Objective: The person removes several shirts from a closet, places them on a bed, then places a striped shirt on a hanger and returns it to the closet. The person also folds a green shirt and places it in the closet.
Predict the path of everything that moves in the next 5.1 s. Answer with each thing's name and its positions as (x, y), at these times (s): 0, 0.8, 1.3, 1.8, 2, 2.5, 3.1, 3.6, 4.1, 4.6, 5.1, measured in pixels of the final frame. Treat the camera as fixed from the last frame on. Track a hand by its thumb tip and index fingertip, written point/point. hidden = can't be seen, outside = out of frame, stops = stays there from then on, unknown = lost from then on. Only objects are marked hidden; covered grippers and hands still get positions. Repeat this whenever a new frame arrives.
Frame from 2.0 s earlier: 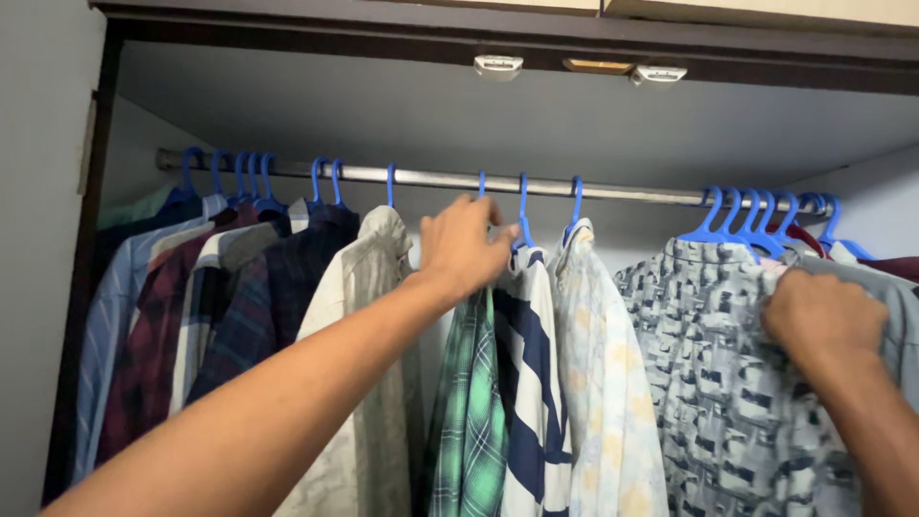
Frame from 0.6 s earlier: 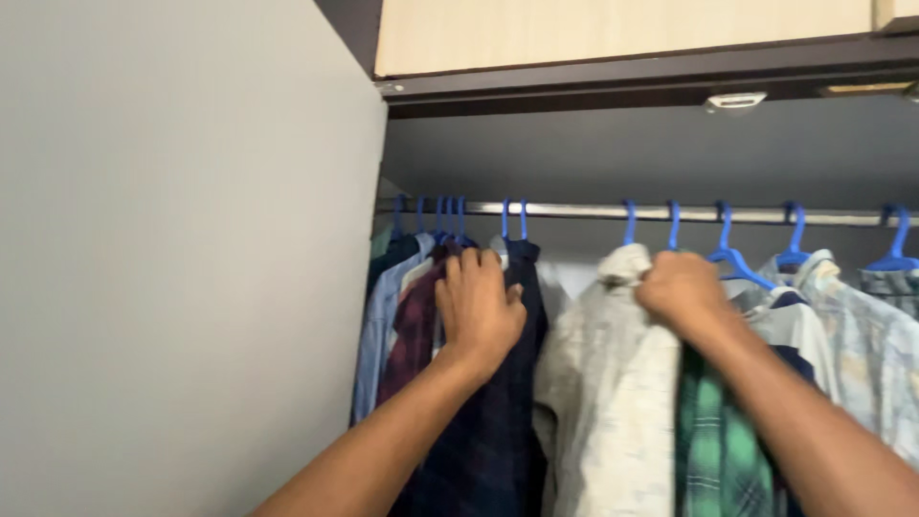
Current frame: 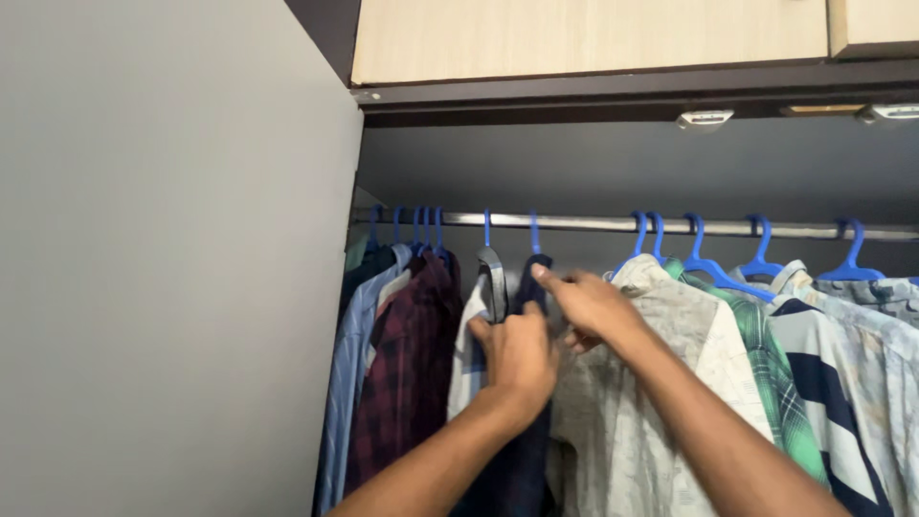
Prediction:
gray abstract-print shirt: (879, 299) (879, 299) (879, 299) (879, 299) (879, 299) (879, 299) (879, 299) (879, 299) outside outside outside
cream shirt: (668, 388) (668, 388) (668, 388) (668, 388) (668, 388) (668, 388) (706, 410) (774, 312) stops
navy plaid shirt: (520, 416) (637, 428) (651, 401) (731, 401) (731, 401) (681, 386) (794, 303) stops
blue, white and gray plaid shirt: (474, 352) (507, 436) (555, 399) (604, 437) (588, 433) (647, 310) stops
green plaid shirt: (775, 381) (775, 381) (775, 381) (775, 381) (775, 381) (775, 381) (785, 413) (798, 299) stops
navy and white striped shirt: (826, 402) (826, 402) (826, 402) (826, 402) (826, 402) (831, 409) (810, 417) (812, 296) stops
pastel floral shirt: (879, 381) (879, 381) (879, 381) (879, 381) (879, 381) outside (909, 442) (875, 421) stops
left hand: (551, 336)/(542, 329) (510, 314)/(500, 316) (569, 321)/(555, 322) (449, 317)/(417, 288) (437, 322)/(414, 298) (701, 266)/(683, 254) (746, 283)/(720, 290) (868, 225)/(832, 232) outside outside/(900, 282) outside/(904, 260)
right hand: (544, 272)/(569, 289) (683, 302)/(685, 301) (681, 306)/(680, 302) (555, 301)/(584, 283) (558, 312)/(565, 298) (765, 275)/(794, 273) (781, 314)/(785, 323) outside outside outside outside

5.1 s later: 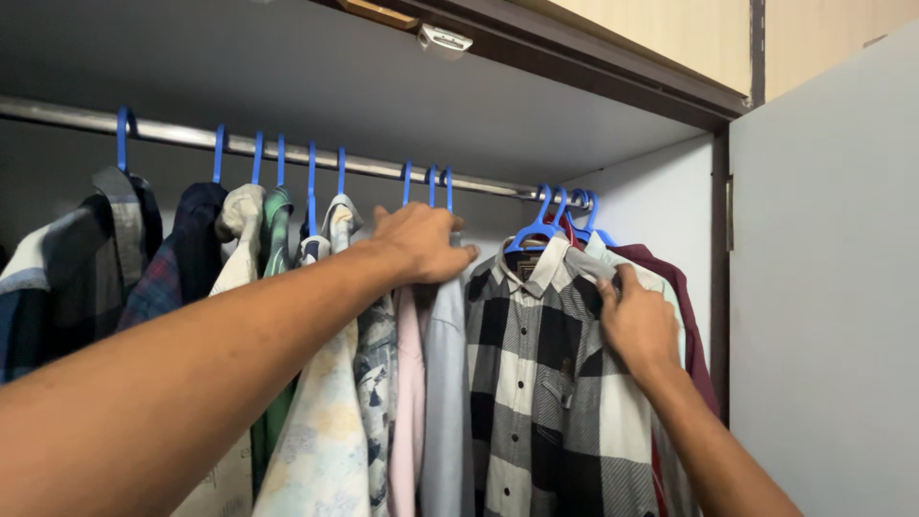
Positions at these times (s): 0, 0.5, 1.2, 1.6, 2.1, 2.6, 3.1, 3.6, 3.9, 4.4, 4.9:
plain gray shirt: (447, 395) (460, 395) (468, 380) (480, 390) (482, 382) (491, 382) (484, 378) (481, 374) (486, 376) (445, 355) hidden
black and white checked shirt: (553, 388) (532, 395) (497, 364) (499, 363) (500, 361) hidden hidden hidden hidden hidden hidden
red pinstriped shirt: (653, 445) (653, 445) (569, 366) (528, 402) (526, 386) (532, 400) (523, 382) (524, 376) (535, 383) hidden hidden
pale green plaid shirt: (663, 323) (663, 323) (663, 323) (663, 323) (584, 358) (535, 383) (506, 348) (494, 354) (496, 393) hidden hidden
plain maroon shirt: (692, 345) (692, 345) (692, 345) (692, 345) (692, 345) (692, 345) (590, 345) (538, 363) (528, 406) hidden hidden
left hand: (474, 249)/(459, 228) (477, 249)/(469, 249) (517, 260)/(492, 239) (521, 260)/(505, 237) (523, 273)/(502, 258) (518, 274)/(524, 241) (503, 274)/(518, 253) (515, 270)/(521, 236) (508, 244)/(514, 205) (18, 138)/(27, 138) outside
right hand: (600, 281)/(618, 271) (532, 255)/(546, 269) (585, 276)/(606, 268) (513, 291)/(515, 296) (620, 285)/(646, 281) (522, 277)/(522, 275) (613, 271)/(631, 257) (540, 260)/(551, 255) (538, 224)/(551, 233) (62, 211)/(85, 199) outside

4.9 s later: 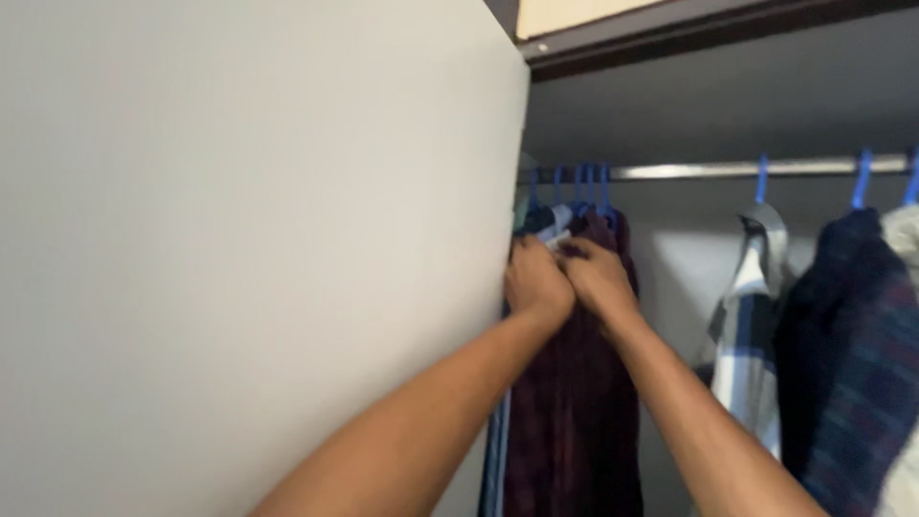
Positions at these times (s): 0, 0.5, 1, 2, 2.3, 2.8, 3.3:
blue, white and gray plaid shirt: (747, 352) (747, 352) (747, 352) outside outside outside outside
maroon checked shirt: (577, 388) (576, 364) (649, 356) (763, 380) (804, 380) (862, 394) (887, 398)
black multicolor striped polo: hidden (553, 250) (553, 250) (631, 385) (719, 401) (783, 369) (783, 369)
light blue striped shirt: (498, 416) (507, 364) (506, 341) (583, 392) (645, 358) (655, 374) (655, 374)
dark teal shirt: (536, 223) (536, 223) (536, 223) (536, 223) (536, 223) (536, 223) (599, 368)
left hand: (546, 257)/(535, 248) (543, 287)/(525, 274) (557, 272)/(546, 260) (658, 248)/(641, 248) (760, 247)/(737, 251) (603, 243)/(543, 217) (577, 263)/(574, 269)
right hand: (557, 257)/(566, 242) (545, 268)/(568, 264) (703, 269)/(717, 258) (835, 282)/(868, 262) (848, 283)/(877, 267) (864, 286)/(879, 273) (900, 285)/(911, 267)

